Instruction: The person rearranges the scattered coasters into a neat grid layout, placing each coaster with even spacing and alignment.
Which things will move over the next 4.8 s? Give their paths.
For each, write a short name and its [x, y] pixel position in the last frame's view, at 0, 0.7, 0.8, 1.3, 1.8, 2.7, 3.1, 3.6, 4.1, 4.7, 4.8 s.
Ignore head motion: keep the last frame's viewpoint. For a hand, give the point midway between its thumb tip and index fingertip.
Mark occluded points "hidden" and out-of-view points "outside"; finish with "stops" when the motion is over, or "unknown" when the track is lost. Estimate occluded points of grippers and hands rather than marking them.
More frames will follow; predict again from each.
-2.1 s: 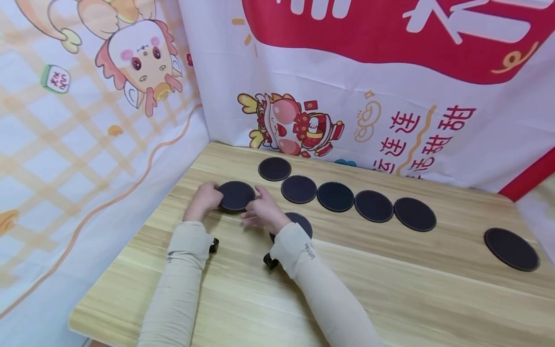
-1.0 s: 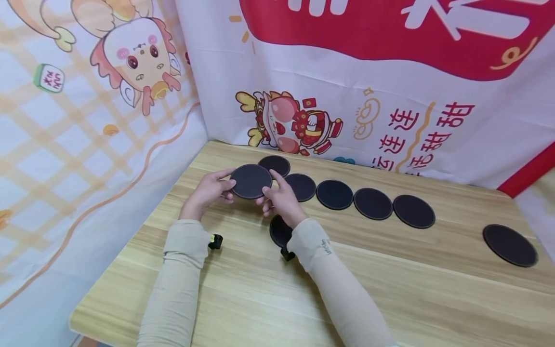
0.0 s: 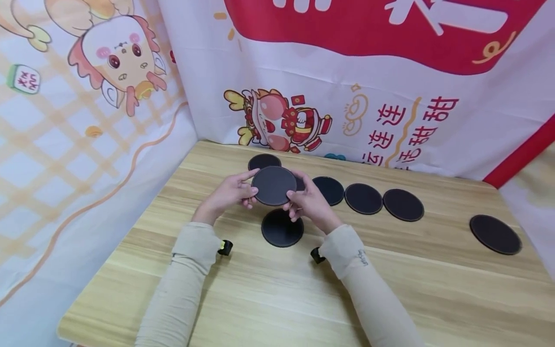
round black coaster: [274, 185] [305, 204] [311, 209] [313, 214] [316, 215] [318, 215] [317, 215] [318, 216] [325, 217] [333, 232] [332, 231]
left hand: [255, 180] [286, 197] [290, 202] [294, 207] [299, 209] [302, 210] [299, 209] [301, 210] [306, 210] [314, 224] [314, 224]
right hand: [283, 181] [316, 200] [320, 204] [323, 210] [325, 210] [329, 211] [326, 210] [329, 211] [335, 214] [340, 227] [340, 228]

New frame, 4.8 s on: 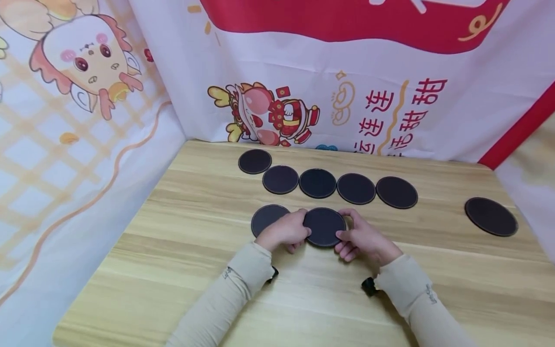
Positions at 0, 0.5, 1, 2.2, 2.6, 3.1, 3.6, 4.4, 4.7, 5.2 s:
round black coaster: [324, 227] [320, 229] [316, 230] stops
round black coaster: [255, 161] [255, 161] [255, 161] [255, 161] [254, 160] [227, 179] [228, 184] [248, 169] [263, 173] [294, 170]
left hand: [306, 220] [309, 218] [310, 220] [288, 192] [247, 172] [235, 184] [213, 175] [232, 161] [247, 160] [277, 162]
right hand: [333, 222] [329, 224] [326, 225] [337, 219] [325, 209] [290, 202] [240, 182] [267, 161] [276, 163] [305, 162]

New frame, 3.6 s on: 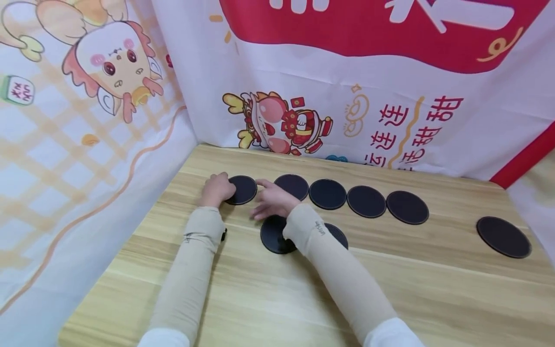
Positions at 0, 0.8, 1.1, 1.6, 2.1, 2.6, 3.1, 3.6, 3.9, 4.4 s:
round black coaster: [239, 190] [261, 177] [276, 182] [308, 180] [338, 188] [362, 203] [374, 221] [378, 235] [377, 241] [374, 246]
left hand: [224, 181] [244, 168] [260, 167] [290, 171] [319, 179] [341, 194] [353, 213] [358, 227] [353, 231] [348, 231]
right hand: [251, 189] [280, 170] [289, 172] [319, 172] [349, 179] [373, 195] [385, 217] [387, 230] [386, 234] [383, 239]

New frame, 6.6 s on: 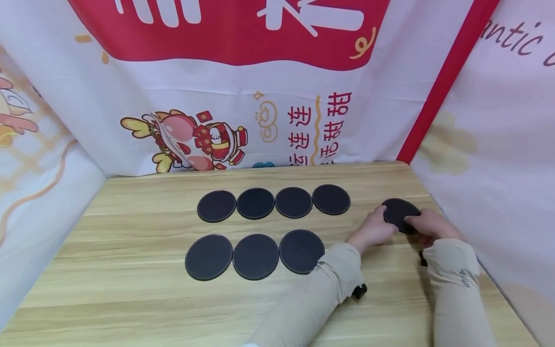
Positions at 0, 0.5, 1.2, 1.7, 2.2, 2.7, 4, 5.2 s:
round black coaster: [401, 216] [399, 219] [400, 217] [396, 209] [382, 211] [359, 225] [348, 248] [347, 249]
left hand: [387, 216] [385, 218] [384, 214] [374, 207] [360, 203] [337, 219] [333, 238] [333, 239]
right hand: [406, 221] [405, 223] [409, 216] [407, 204] [389, 204] [367, 217] [356, 236] [358, 234]

